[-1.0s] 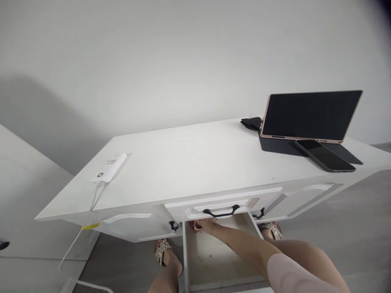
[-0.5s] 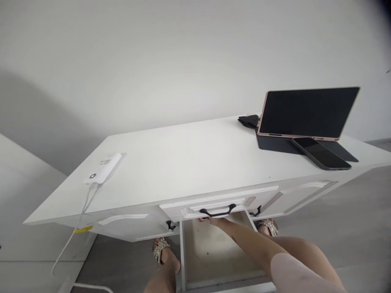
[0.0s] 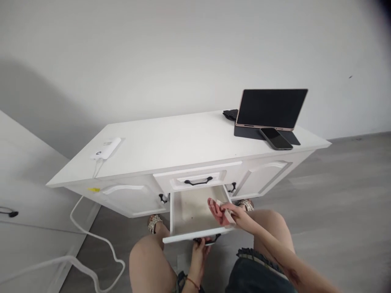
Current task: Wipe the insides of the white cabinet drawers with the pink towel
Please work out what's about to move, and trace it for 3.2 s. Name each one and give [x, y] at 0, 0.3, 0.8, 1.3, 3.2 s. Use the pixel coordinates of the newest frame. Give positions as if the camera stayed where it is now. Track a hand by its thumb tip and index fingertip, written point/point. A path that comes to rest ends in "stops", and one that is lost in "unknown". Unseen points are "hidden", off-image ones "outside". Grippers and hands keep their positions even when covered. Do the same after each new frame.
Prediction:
pink patterned towel: [219, 212] [225, 222] [187, 226] [185, 225] hidden
white drawer with black handle and speckled interior: [198, 220] [200, 216] [204, 214] [203, 212] [203, 211]
left hand: [202, 235]/[203, 235] [202, 231]/[202, 232] [190, 234]/[198, 233] [197, 239]/[202, 241] [178, 256]/[177, 256]
right hand: [229, 216]/[219, 213] [229, 231]/[222, 230] [189, 240]/[184, 236] [189, 241]/[182, 237] unknown

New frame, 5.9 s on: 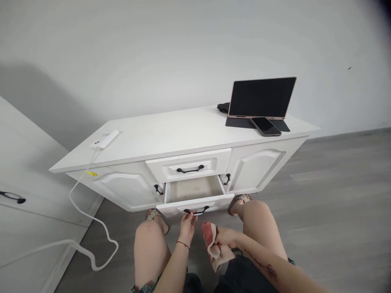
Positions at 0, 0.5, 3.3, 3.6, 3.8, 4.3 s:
pink patterned towel: [214, 244] [221, 232] [245, 233] [228, 230] [223, 235] [222, 242]
white drawer with black handle and speckled interior: [195, 198] [193, 191] [203, 201] hidden hidden hidden
white drawer with black handle and plain interior: [190, 166] [190, 166] [191, 176] [191, 181] stops
left hand: [193, 213]/[189, 214] [192, 201]/[188, 201] [189, 187]/[186, 190] unknown
right hand: [216, 243]/[211, 238] [223, 233]/[210, 225] [273, 220]/[241, 214] [236, 221]/[224, 217] [235, 217]/[222, 216] [240, 221]/[236, 208]

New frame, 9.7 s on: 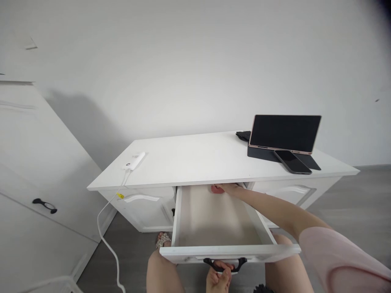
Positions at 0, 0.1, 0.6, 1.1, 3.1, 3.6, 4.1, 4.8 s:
pink patterned towel: hidden hidden hidden [235, 236] [166, 248] [169, 250] [220, 250] [269, 260]

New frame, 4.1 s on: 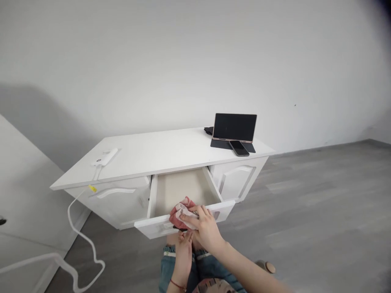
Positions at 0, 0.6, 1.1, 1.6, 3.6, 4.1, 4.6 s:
pink patterned towel: [183, 214] [218, 216] [162, 228] [160, 237] hidden [142, 228] [172, 221]
right hand: [191, 224]/[180, 216] [222, 223]/[215, 221] [171, 240]/[161, 234] [163, 252]/[156, 245] unknown

